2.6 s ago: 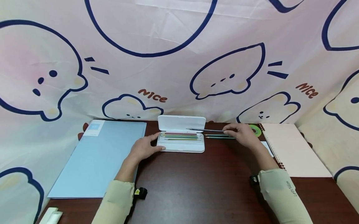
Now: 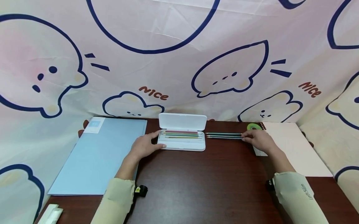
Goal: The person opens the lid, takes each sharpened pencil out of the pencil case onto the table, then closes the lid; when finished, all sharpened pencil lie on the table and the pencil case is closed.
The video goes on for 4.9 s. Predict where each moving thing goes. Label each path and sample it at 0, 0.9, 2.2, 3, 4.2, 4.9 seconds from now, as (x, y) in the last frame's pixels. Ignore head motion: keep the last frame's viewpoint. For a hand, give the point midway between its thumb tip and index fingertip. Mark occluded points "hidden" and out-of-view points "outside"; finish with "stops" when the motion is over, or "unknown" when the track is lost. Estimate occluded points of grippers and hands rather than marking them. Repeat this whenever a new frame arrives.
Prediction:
blue pencil: (182, 136) (182, 136) (182, 136) (183, 138) (184, 136) (192, 132)
right hand: (239, 139) (232, 133) (198, 135) (192, 140) (193, 139) (201, 134)

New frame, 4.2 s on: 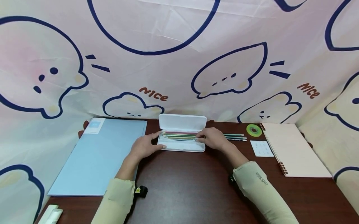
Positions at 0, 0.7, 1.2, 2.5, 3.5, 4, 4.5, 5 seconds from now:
blue pencil: (184, 137) (192, 133) (204, 133) (226, 135) (231, 139) (233, 143) (229, 143) (229, 140)
right hand: (193, 140) (201, 135) (211, 134) (238, 137) (245, 140) (244, 143) (240, 143) (240, 141)

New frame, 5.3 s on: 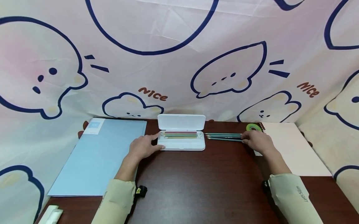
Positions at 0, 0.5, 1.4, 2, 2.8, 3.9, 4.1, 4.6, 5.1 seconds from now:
yellow pencil: (183, 138) (183, 138) (183, 138) (183, 138) (183, 138) (183, 138) (183, 135) (185, 135) (199, 132)
right hand: (238, 140) (239, 140) (226, 133) (210, 132) (194, 135) (192, 139) (192, 138) (197, 136) (208, 133)

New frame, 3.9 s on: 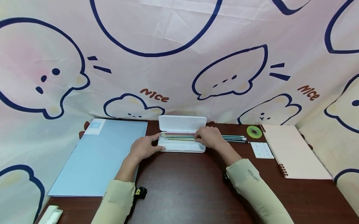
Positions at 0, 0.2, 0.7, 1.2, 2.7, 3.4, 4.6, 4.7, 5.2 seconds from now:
yellow pencil: (184, 139) (183, 137) (186, 136) (200, 133) (227, 141) (227, 142) (231, 153) (231, 152) (230, 147)
right hand: (193, 140) (193, 140) (197, 137) (208, 134) (239, 141) (237, 143) (230, 149) (229, 151) (229, 147)

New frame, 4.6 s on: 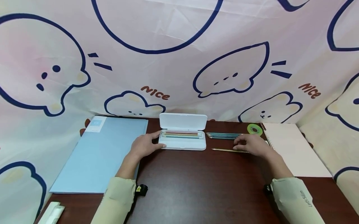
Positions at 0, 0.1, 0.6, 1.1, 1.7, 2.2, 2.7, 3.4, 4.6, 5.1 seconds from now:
yellow pencil: (231, 151) (232, 150) (231, 146) (229, 141) (229, 141) (228, 140) (236, 140) stops
right hand: (230, 147) (229, 149) (230, 145) (230, 140) (239, 143) (238, 139) (224, 132) (203, 131) (195, 135) (194, 137)

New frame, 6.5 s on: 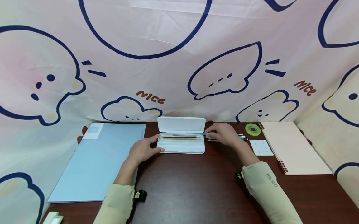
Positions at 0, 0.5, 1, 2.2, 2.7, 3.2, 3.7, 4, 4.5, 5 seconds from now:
teal green pencil: (190, 134) (211, 132) (223, 135) (226, 140) (226, 141) (226, 142) (222, 142) stops
right hand: (202, 134) (222, 134) (237, 138) (240, 141) (239, 140) (238, 137) (225, 132) (212, 131) (199, 133) (194, 134)

